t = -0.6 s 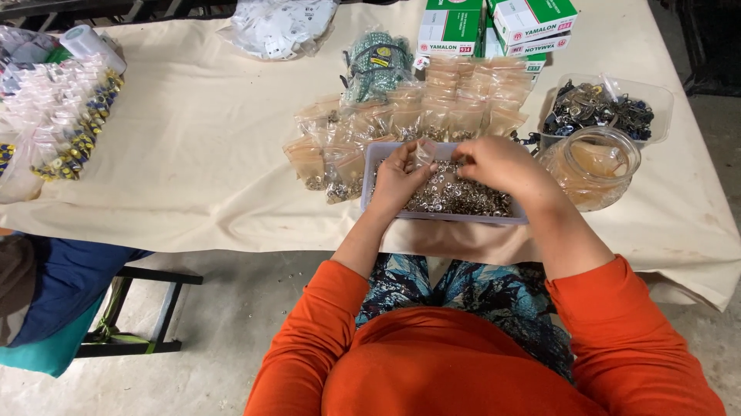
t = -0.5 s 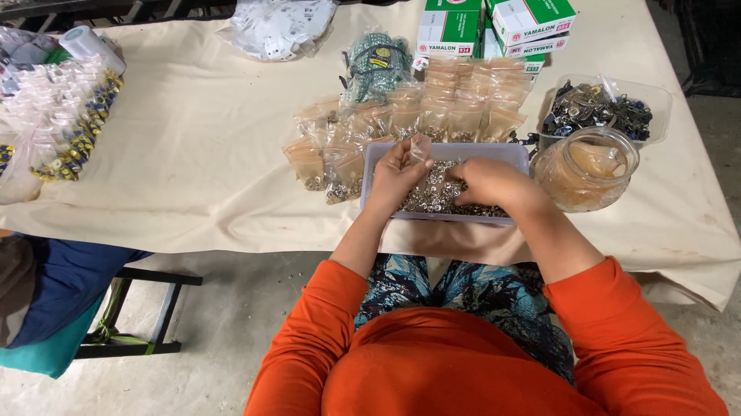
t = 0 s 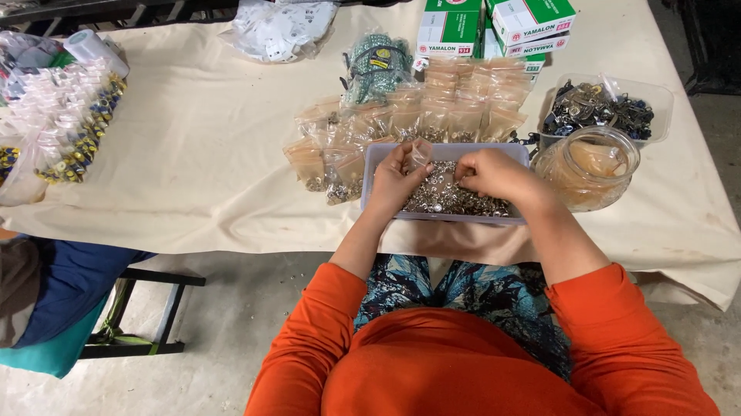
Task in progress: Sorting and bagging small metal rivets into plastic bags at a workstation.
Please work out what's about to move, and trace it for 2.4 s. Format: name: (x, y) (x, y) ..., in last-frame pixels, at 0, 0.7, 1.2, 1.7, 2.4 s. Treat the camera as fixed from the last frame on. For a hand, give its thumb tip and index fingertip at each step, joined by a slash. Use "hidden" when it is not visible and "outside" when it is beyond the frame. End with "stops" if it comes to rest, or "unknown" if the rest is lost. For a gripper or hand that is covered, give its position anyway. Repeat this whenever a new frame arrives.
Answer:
small clear plastic zip bag: (419, 154) (433, 165) (440, 171) (441, 158) (427, 183)
left hand: (428, 170)/(416, 145) (442, 180)/(433, 149) (447, 181)/(436, 142) (437, 174)/(441, 156) (421, 183)/(449, 164)
right hand: (464, 184)/(461, 182) (445, 147)/(441, 137) (444, 159)/(445, 162) (449, 150)/(450, 130) (443, 168)/(431, 143)

